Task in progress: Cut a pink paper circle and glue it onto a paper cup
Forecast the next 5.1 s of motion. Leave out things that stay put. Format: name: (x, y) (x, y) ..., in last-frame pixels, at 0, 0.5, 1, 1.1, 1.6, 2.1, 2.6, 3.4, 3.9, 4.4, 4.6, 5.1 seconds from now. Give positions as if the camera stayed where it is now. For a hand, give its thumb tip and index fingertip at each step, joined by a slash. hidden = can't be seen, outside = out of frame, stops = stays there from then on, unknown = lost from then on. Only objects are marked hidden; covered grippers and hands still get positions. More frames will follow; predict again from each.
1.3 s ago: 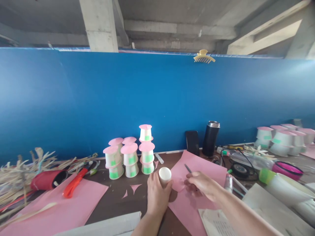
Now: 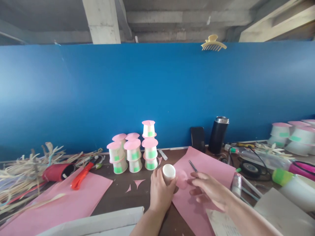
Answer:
white paper cup: (169, 174) (169, 173) (169, 173) (169, 173) (169, 174) (169, 173) (164, 170) (166, 168) (167, 165) (169, 167) (169, 167) (181, 177)
pink paper circle: (182, 179) (181, 178) (182, 180) (182, 180) (182, 180) (182, 180) (182, 180) (182, 180) (183, 177) (183, 179) (184, 179) (201, 177)
left hand: (173, 177)/(166, 169) (173, 177)/(166, 169) (173, 177)/(165, 169) (173, 178)/(166, 169) (173, 178)/(165, 169) (174, 178)/(166, 169) (168, 172)/(160, 163) (170, 171)/(164, 166) (172, 168)/(166, 161) (175, 169)/(167, 161) (174, 170)/(167, 162) (185, 185)/(178, 168)
right hand: (192, 180)/(191, 174) (187, 177)/(188, 173) (192, 174)/(190, 170) (193, 174)/(191, 172) (189, 175)/(189, 178) (191, 175)/(190, 174) (191, 178)/(192, 182) (191, 178)/(190, 177) (194, 175)/(190, 166) (189, 174)/(188, 165) (192, 175)/(190, 165) (202, 165)/(196, 163)

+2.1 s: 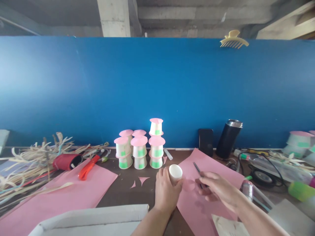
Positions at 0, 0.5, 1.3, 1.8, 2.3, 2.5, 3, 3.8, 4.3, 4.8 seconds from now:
white paper cup: (175, 174) (170, 171) (173, 168) (174, 166) (177, 167) (176, 168) (189, 180) (192, 191) stops
pink paper circle: (189, 184) (189, 184) (189, 184) (189, 179) (189, 181) (190, 181) (211, 181) (198, 172) (190, 170) (188, 176)
left hand: (180, 179)/(172, 169) (174, 173)/(166, 162) (176, 171)/(170, 165) (179, 169)/(171, 161) (182, 170)/(174, 161) (181, 171)/(173, 162) (191, 187)/(185, 169) (186, 169)/(183, 173) (183, 167)/(179, 171) (182, 167)/(176, 176)
right hand: (198, 178)/(197, 177) (198, 181)/(199, 185) (198, 181)/(197, 180) (201, 179)/(197, 168) (196, 177)/(194, 167) (199, 178)/(196, 168) (213, 170)/(205, 166) (206, 166)/(204, 164) (202, 168)/(199, 166) (202, 169)/(201, 170)

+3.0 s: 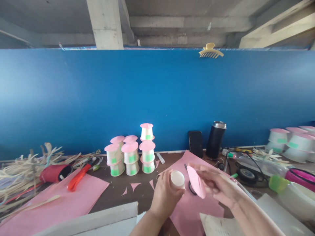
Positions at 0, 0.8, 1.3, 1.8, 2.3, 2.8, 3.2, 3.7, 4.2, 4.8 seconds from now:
white paper cup: (177, 182) (177, 193) stops
pink paper circle: (196, 182) (185, 174) (178, 172) (177, 179) (177, 179) (178, 180) (177, 181) stops
left hand: (180, 189)/(175, 172) (174, 171)/(172, 175) (171, 170)/(168, 174) (171, 170)/(166, 179) (171, 171)/(166, 181) (173, 173)/(165, 182) (173, 174)/(165, 182) (168, 170)/(168, 174) (171, 174)/(176, 176) (171, 174)/(175, 179)
right hand: (198, 170)/(192, 168) (192, 168)/(191, 165) (188, 169)/(187, 167) (190, 170)/(189, 171) (192, 169)/(190, 170) (187, 173)/(182, 167) (177, 181)/(174, 165) (176, 181)/(174, 167) stops

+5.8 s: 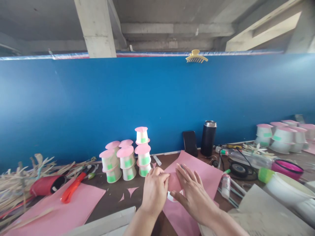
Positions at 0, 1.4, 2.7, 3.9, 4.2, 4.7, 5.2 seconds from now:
left hand: (166, 176)/(170, 183) (172, 184)/(171, 174) (165, 178)/(167, 166) (165, 182)/(173, 176) (169, 180)/(174, 177) (171, 182)/(174, 178) (172, 182)/(174, 177)
right hand: (174, 190)/(173, 168) (177, 181)/(175, 170) (181, 175)/(177, 166) (180, 176)/(173, 174) (177, 178)/(172, 175) (177, 182)/(173, 174) (176, 183)/(172, 176)

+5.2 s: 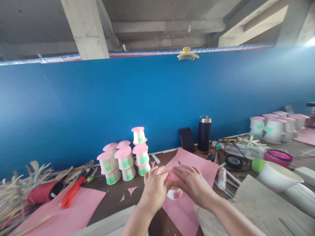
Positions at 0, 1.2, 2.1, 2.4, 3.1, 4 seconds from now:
left hand: (170, 179)/(172, 173) (166, 179)/(168, 173) (167, 179)/(168, 171) (167, 180)/(168, 172) (157, 166)/(157, 156) (178, 186)/(174, 167)
right hand: (174, 179)/(170, 173) (175, 179)/(171, 174) (174, 194)/(174, 169) (174, 196)/(173, 168) (177, 199)/(179, 177) (175, 192)/(173, 172)

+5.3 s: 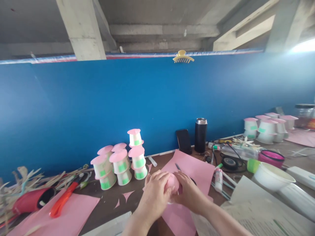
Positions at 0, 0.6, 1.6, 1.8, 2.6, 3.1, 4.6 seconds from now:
left hand: (169, 186)/(173, 173) (176, 184)/(165, 165) (172, 186)/(163, 173) (173, 187)/(163, 173) (172, 184)/(167, 172) (171, 185)/(167, 173) (159, 185)/(164, 172)
right hand: (172, 197)/(171, 175) (170, 210)/(167, 166) (170, 210)/(167, 170) (171, 210)/(168, 169) (169, 207)/(167, 169) (169, 193)/(167, 172) (174, 179)/(166, 174)

